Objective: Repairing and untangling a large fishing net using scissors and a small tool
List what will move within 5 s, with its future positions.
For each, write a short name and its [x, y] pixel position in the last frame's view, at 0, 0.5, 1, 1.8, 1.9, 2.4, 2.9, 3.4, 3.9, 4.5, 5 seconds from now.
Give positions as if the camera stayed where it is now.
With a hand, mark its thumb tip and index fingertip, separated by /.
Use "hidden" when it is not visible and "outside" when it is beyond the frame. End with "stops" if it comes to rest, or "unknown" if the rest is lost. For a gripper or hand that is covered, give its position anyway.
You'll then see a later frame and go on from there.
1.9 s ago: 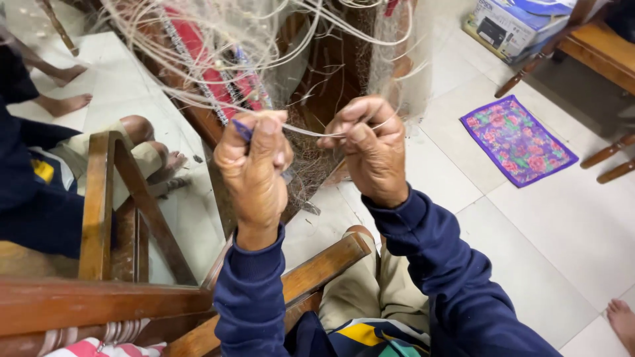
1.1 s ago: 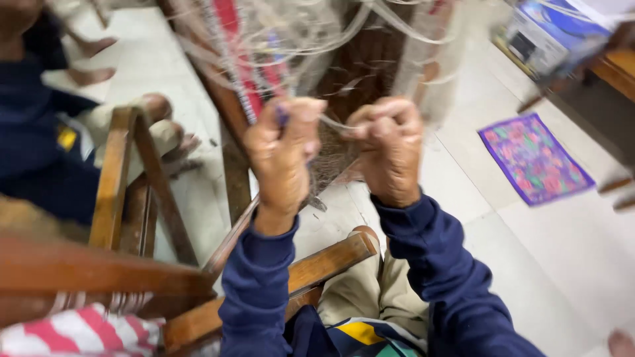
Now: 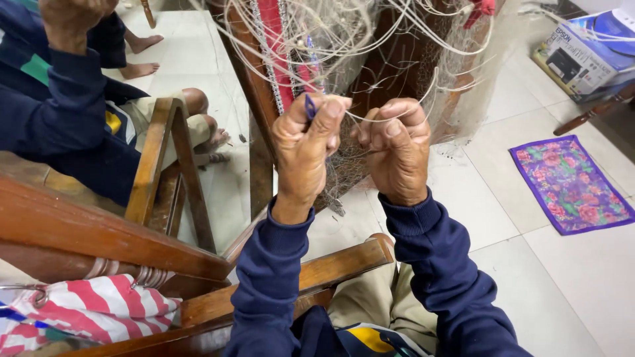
purple netting needle: [311, 109] [327, 110] [332, 131] [327, 130] [326, 126] [327, 122] [323, 133] [319, 144] [355, 164] [364, 191] [367, 210]
tangled white fishing net: [357, 50] [372, 51] [375, 55] [373, 54] [374, 53] [374, 53] [377, 53] [376, 57] stops
left hand: [336, 102]/[344, 101] [356, 106]/[365, 103] [375, 125]/[372, 111] [371, 122]/[367, 95] [369, 117]/[366, 88] [364, 119]/[371, 103] [360, 112]/[360, 107] [345, 120]/[355, 113] [377, 147]/[381, 139] [385, 170]/[393, 162] [387, 190]/[389, 184]
right hand: [390, 123]/[385, 114] [395, 114]/[388, 117] [404, 117]/[399, 120] [406, 119]/[398, 120] [404, 120]/[396, 121] [406, 108]/[396, 112] [403, 117]/[394, 121] [401, 122]/[392, 122] [406, 120]/[396, 117] [411, 120]/[403, 119] [418, 118]/[410, 116]

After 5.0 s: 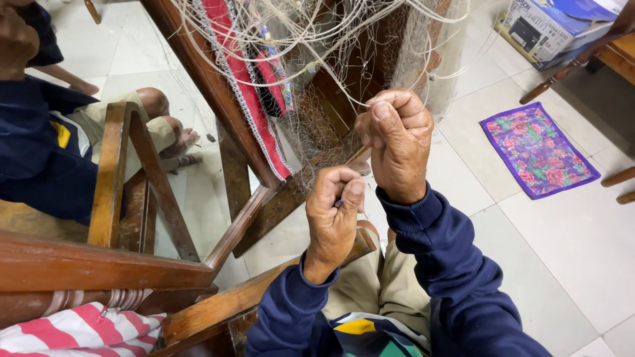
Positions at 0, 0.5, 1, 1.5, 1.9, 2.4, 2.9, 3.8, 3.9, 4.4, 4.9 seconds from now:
purple netting needle: [339, 203] [356, 211] [340, 192] [342, 191] [344, 194] [345, 193] [349, 195] [348, 195] [347, 195] [342, 181] [344, 151]
tangled white fishing net: [329, 46] [335, 45] [342, 39] [342, 41] [341, 40] [337, 39] [341, 38] [339, 37] [339, 36] [346, 34] [353, 33]
left hand: [356, 181]/[359, 174] [374, 192]/[374, 181] [355, 176]/[360, 172] [358, 174]/[365, 174] [359, 177]/[367, 181] [360, 178]/[366, 181] [365, 180]/[371, 186] [364, 180]/[370, 188] [364, 180]/[370, 188] [341, 184]/[355, 178] [346, 158]/[359, 143]
right hand: [380, 105]/[372, 103] [389, 102]/[380, 100] [397, 100]/[389, 100] [399, 102]/[391, 100] [394, 103]/[389, 106] [397, 100]/[393, 104] [401, 101]/[398, 105] [396, 106]/[394, 112] [395, 106]/[394, 113] [404, 103]/[402, 110] [414, 104]/[412, 110]

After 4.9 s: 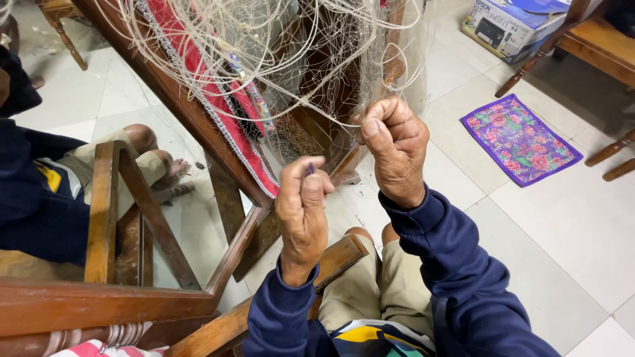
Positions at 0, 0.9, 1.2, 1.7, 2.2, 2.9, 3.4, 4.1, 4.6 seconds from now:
purple netting needle: [310, 172] [337, 143] [342, 147] [334, 146] [337, 148] [334, 146] [338, 143] [309, 178] [281, 232]
left hand: [311, 178]/[323, 162] [333, 147]/[336, 139] [336, 150]/[338, 144] [334, 150]/[329, 143] [338, 146]/[334, 136] [332, 150]/[329, 138] [350, 151]/[324, 131] [306, 202]/[305, 186] [276, 239]/[289, 226]
right hand: [369, 121]/[369, 126] [373, 125]/[373, 127] [374, 125]/[374, 128] [368, 128]/[369, 133] [369, 126]/[371, 132] [365, 127]/[366, 135] [358, 135]/[359, 142] [345, 142]/[349, 151] [353, 135]/[355, 140]

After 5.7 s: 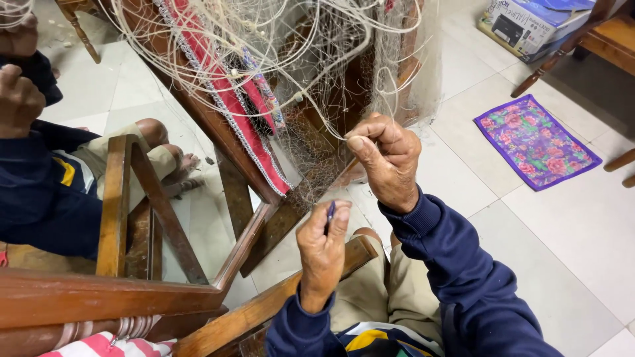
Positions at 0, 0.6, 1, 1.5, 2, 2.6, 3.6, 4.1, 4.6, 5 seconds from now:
purple netting needle: [329, 217] [331, 224] [337, 224] [316, 213] [310, 215] [295, 214] [314, 219] [315, 218] [301, 167] [330, 156]
tangled white fishing net: [313, 63] [302, 60] [306, 56] [309, 57] [303, 58] [289, 51] [278, 59] [287, 55] [293, 57] [300, 53]
left hand: [345, 211]/[350, 204] [346, 221]/[352, 221] [351, 220]/[356, 218] [329, 209]/[336, 211] [322, 210]/[329, 211] [305, 211]/[313, 215] [323, 216]/[330, 213] [325, 211]/[332, 210] [324, 162]/[320, 133] [345, 154]/[349, 126]
right hand: [355, 138]/[354, 139] [351, 132]/[354, 136] [355, 133]/[355, 134] [367, 131]/[367, 123] [369, 125]/[364, 121] [354, 108]/[345, 92] [333, 159]/[334, 127] [339, 141]/[342, 145] [345, 142]/[349, 145] [359, 131]/[357, 136]

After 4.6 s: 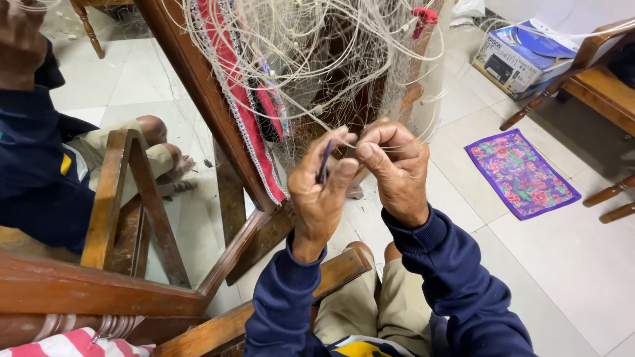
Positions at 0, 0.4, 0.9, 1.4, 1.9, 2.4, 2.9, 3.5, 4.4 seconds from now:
purple netting needle: [324, 162] [350, 155] [341, 153] [300, 149] [296, 153] [293, 158] [309, 154] [305, 153] [259, 138]
tangled white fishing net: [325, 64] [333, 61] [337, 62] [320, 49] [307, 42] [313, 39] [311, 37] [308, 36] [294, 25]
left hand: [347, 159]/[344, 133] [365, 154]/[369, 130] [357, 140]/[356, 129] [319, 135]/[322, 135] [312, 135]/[318, 147] [310, 140]/[317, 153] [321, 140]/[329, 151] [316, 139]/[326, 148] [271, 120]/[284, 129]
right hand: [364, 144]/[366, 148] [378, 135]/[374, 141] [373, 134]/[371, 138] [334, 137]/[336, 142] [341, 98]/[342, 75] [364, 99]/[362, 112] [377, 87]/[381, 101] [368, 95]/[365, 74] [380, 52]/[369, 53]

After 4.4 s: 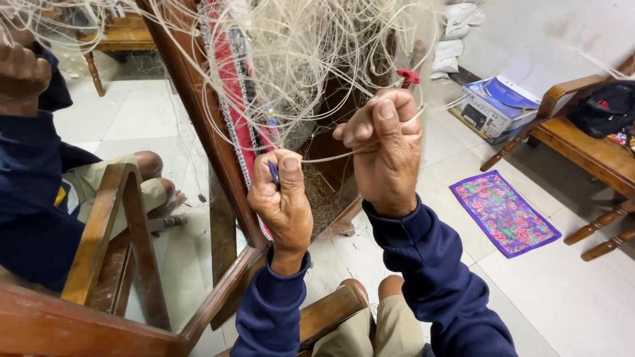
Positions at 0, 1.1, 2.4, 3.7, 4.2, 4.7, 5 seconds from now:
purple netting needle: [274, 174] [316, 173] [302, 172] [304, 173] [302, 166] [299, 161] [301, 168]
tangled white fishing net: [313, 79] [321, 92] [323, 90] [329, 90] [325, 91] stops
left hand: [286, 158]/[297, 166] [327, 158]/[333, 166] [317, 156]/[322, 164] [320, 157]/[325, 166] [316, 151]/[321, 158] [315, 150]/[323, 150] [314, 159]/[321, 156]
right hand: [386, 104]/[376, 104] [427, 137]/[412, 142] [409, 146]/[412, 144] [401, 145]/[407, 140] [388, 154]/[401, 146] [391, 160]/[408, 149] [388, 161]/[406, 150]

